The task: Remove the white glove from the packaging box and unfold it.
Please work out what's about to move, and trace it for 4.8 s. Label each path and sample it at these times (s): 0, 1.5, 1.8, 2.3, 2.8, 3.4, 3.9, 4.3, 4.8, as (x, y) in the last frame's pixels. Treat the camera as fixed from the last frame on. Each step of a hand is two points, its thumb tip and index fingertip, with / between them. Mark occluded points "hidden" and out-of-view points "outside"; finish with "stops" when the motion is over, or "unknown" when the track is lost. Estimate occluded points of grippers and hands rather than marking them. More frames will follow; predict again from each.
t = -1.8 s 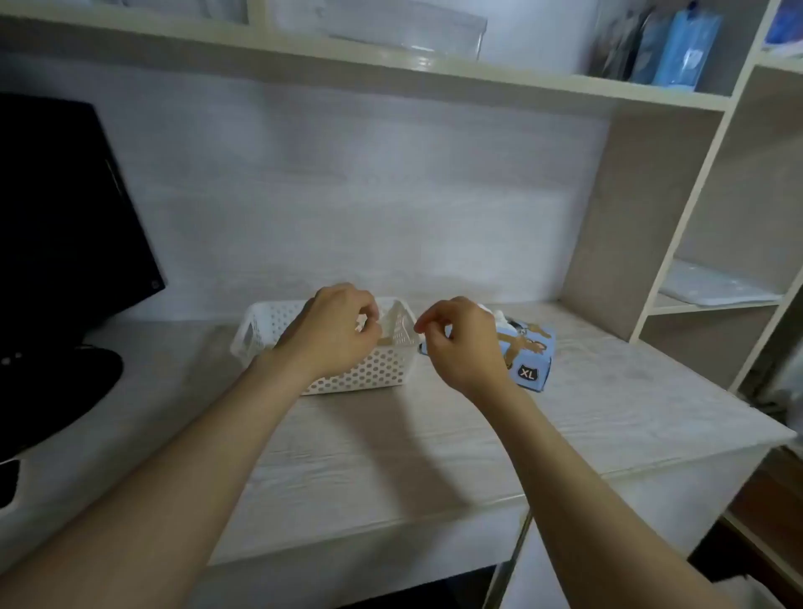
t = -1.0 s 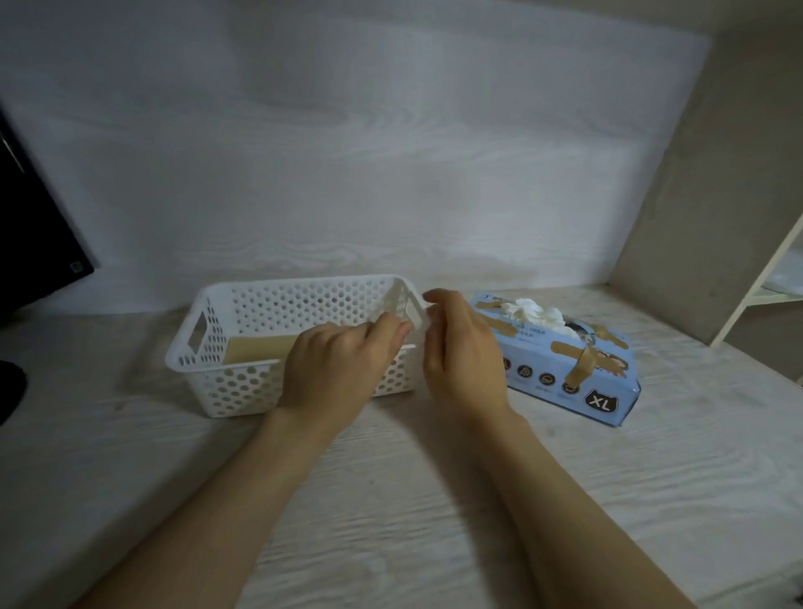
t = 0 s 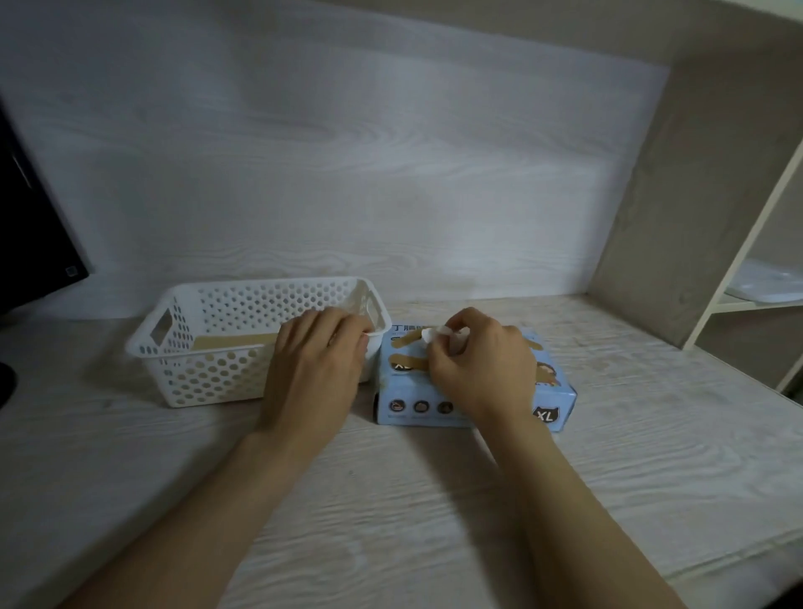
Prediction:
blue glove box: (470, 379) (480, 402) (459, 388) stops
white disposable glove: hidden (469, 341) (458, 332) (470, 333) (441, 311) (447, 313) (462, 294) (456, 290) (452, 303)
crumpled bunch of white gloves: (449, 337) (451, 349) (455, 351) (465, 356) (438, 348) (441, 354) (466, 352) (458, 348) (447, 358)
left hand: (356, 336)/(359, 336) (449, 381)/(444, 369) (443, 301)/(440, 293) (463, 294)/(469, 302) (433, 270)/(444, 277) (469, 291)/(464, 262) (483, 339)/(471, 299) (479, 309)/(464, 276) (455, 286)/(455, 281)
right hand: (438, 329)/(448, 330) (504, 311)/(481, 300) (474, 290)/(469, 290) (494, 307)/(481, 282) (449, 317)/(460, 327) (467, 293)/(457, 308) (488, 269)/(475, 267) (491, 263)/(480, 273) (455, 298)/(470, 269)

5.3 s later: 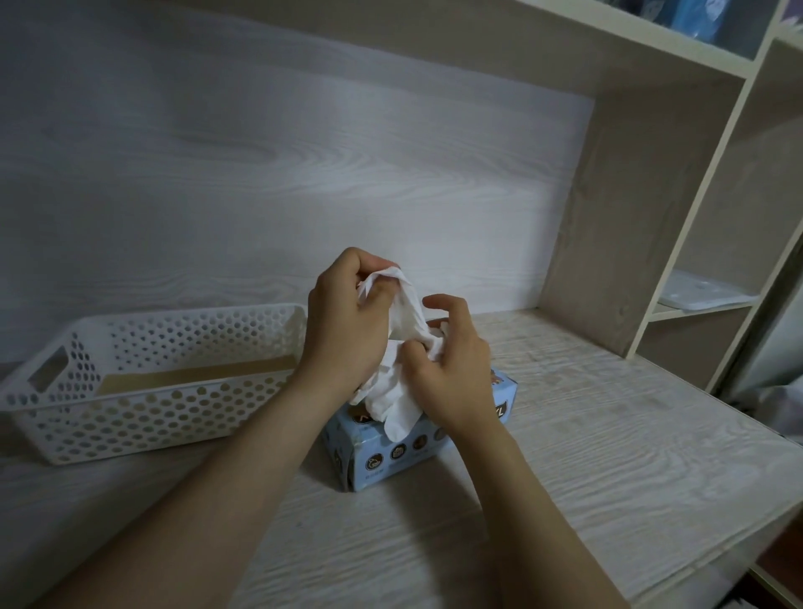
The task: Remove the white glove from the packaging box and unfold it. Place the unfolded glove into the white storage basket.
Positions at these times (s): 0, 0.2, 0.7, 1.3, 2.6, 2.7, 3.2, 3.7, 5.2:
white disposable glove: (395, 308) (385, 306) (387, 322) (377, 302) (322, 258) (323, 262) (325, 302) (257, 300) (174, 392)
crumpled bunch of white gloves: (401, 383) (398, 384) (402, 372) (403, 377) (405, 359) (407, 360) (398, 370) (451, 377) (451, 377)
left hand: (383, 275)/(391, 270) (365, 271)/(372, 265) (383, 292)/(377, 306) (372, 275)/(359, 313) (273, 232)/(297, 245) (272, 237)/(299, 241) (321, 260)/(309, 254) (276, 251)/(276, 262) (202, 300)/(225, 325)
right hand: (410, 344)/(423, 305) (413, 347)/(419, 312) (430, 346)/(417, 301) (438, 346)/(405, 323) (426, 353)/(432, 351) (427, 347)/(437, 345) (406, 367)/(415, 386) (299, 301)/(319, 245) (253, 313)/(205, 309)

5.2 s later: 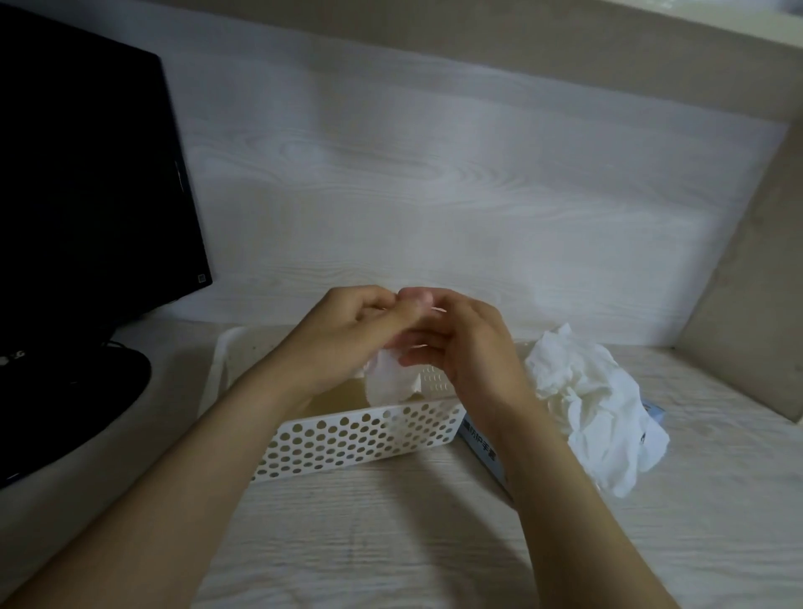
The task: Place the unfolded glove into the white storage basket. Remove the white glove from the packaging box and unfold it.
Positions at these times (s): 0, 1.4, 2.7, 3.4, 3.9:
white disposable glove: (391, 367) (391, 348) (350, 405) (322, 389) (322, 389)
crumpled bunch of white gloves: (592, 404) (592, 404) (592, 404) (592, 404) (572, 421)
left hand: (428, 295)/(422, 318) (338, 277)/(337, 285) (341, 381)/(318, 412) (430, 356)/(432, 338) (562, 472)/(511, 418)
right hand: (441, 311)/(403, 303) (413, 305)/(404, 305) (376, 373)/(400, 392) (490, 334)/(470, 305) (582, 371)/(584, 356)

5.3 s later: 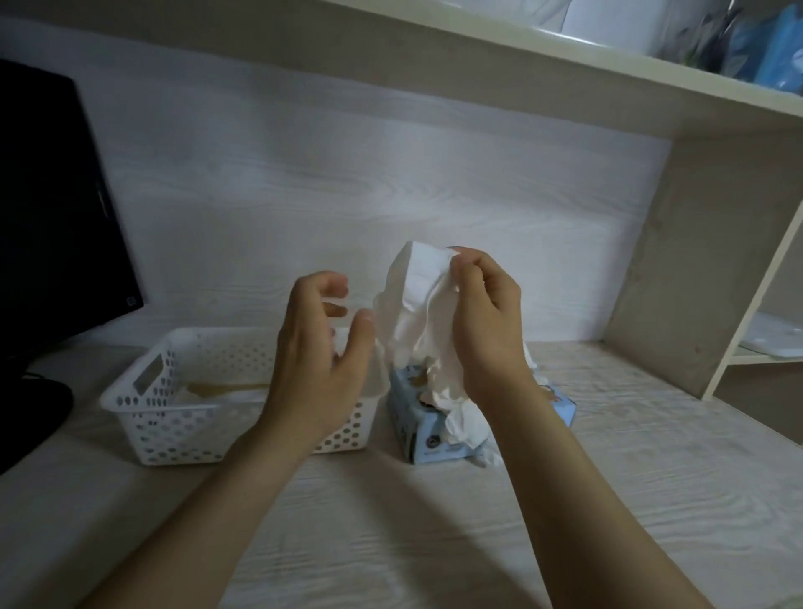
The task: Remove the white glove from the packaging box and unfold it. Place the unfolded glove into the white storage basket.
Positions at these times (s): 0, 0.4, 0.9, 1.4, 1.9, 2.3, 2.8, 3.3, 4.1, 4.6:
white disposable glove: (418, 308) (327, 332) (284, 304) (279, 320) (271, 321) (291, 316) (259, 375) (264, 388) stops
left hand: (364, 310)/(350, 288) (316, 301)/(327, 297) (300, 287)/(301, 278) (300, 280)/(296, 267) (284, 246)/(286, 269) (271, 244)/(267, 279) (197, 365)/(204, 361) (241, 401)/(227, 382) (295, 336)/(314, 335) (402, 345)/(402, 359)
right hand: (462, 266)/(439, 275) (379, 297)/(354, 290) (286, 293)/(296, 249) (318, 294)/(307, 285) (319, 308)/(305, 307) (334, 304)/(333, 307) (309, 351)/(309, 348) (316, 387)/(306, 370) (321, 314)/(323, 315) (473, 335)/(478, 325)

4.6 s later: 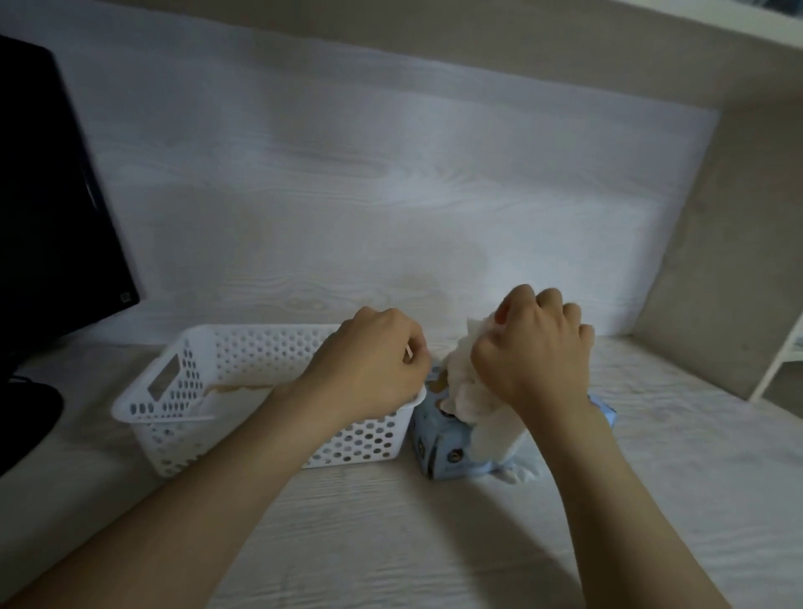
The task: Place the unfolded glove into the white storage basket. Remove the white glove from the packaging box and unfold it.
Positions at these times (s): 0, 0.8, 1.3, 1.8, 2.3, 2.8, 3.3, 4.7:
white disposable glove: (483, 370) (491, 348) (457, 345) (398, 311) (384, 301) (345, 317) (341, 318) (302, 380)
left hand: (423, 347)/(424, 363) (460, 406)/(448, 399) (460, 313)/(460, 300) (363, 281)/(376, 279) (341, 259)/(356, 274) (328, 279)/(311, 240) (335, 245)/(324, 279) (216, 362)/(220, 359)
right hand: (503, 335)/(508, 323) (522, 282)/(514, 278) (477, 287)/(473, 285) (443, 331)/(455, 307) (436, 267)/(433, 255) (380, 248)/(368, 217) (358, 251)/(342, 225) (330, 332)/(342, 328)

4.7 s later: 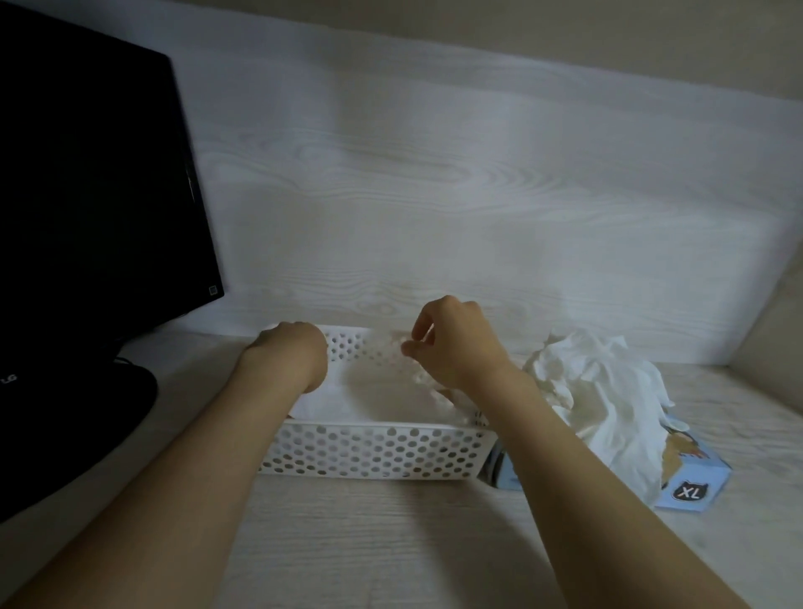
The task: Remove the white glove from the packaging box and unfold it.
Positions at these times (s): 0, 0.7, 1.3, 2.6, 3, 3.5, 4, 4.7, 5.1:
white disposable glove: (374, 387) (383, 376) (452, 326) (375, 399) (373, 403) (390, 415) stops
left hand: (293, 361)/(295, 358) (349, 318)/(371, 291) (446, 274)/(468, 252) (334, 419)/(330, 401) (327, 422)/(331, 397) (361, 431)/(376, 401) (394, 385)/(391, 379) (561, 404)/(549, 377) (573, 443)/(561, 407)
right hand: (405, 341)/(417, 337) (425, 390)/(422, 370) (450, 303)/(443, 318) (420, 399)/(399, 382) (422, 405)/(407, 402) (430, 408)/(401, 404) (433, 374)/(411, 368) (578, 369)/(572, 355) (584, 324)/(569, 324)

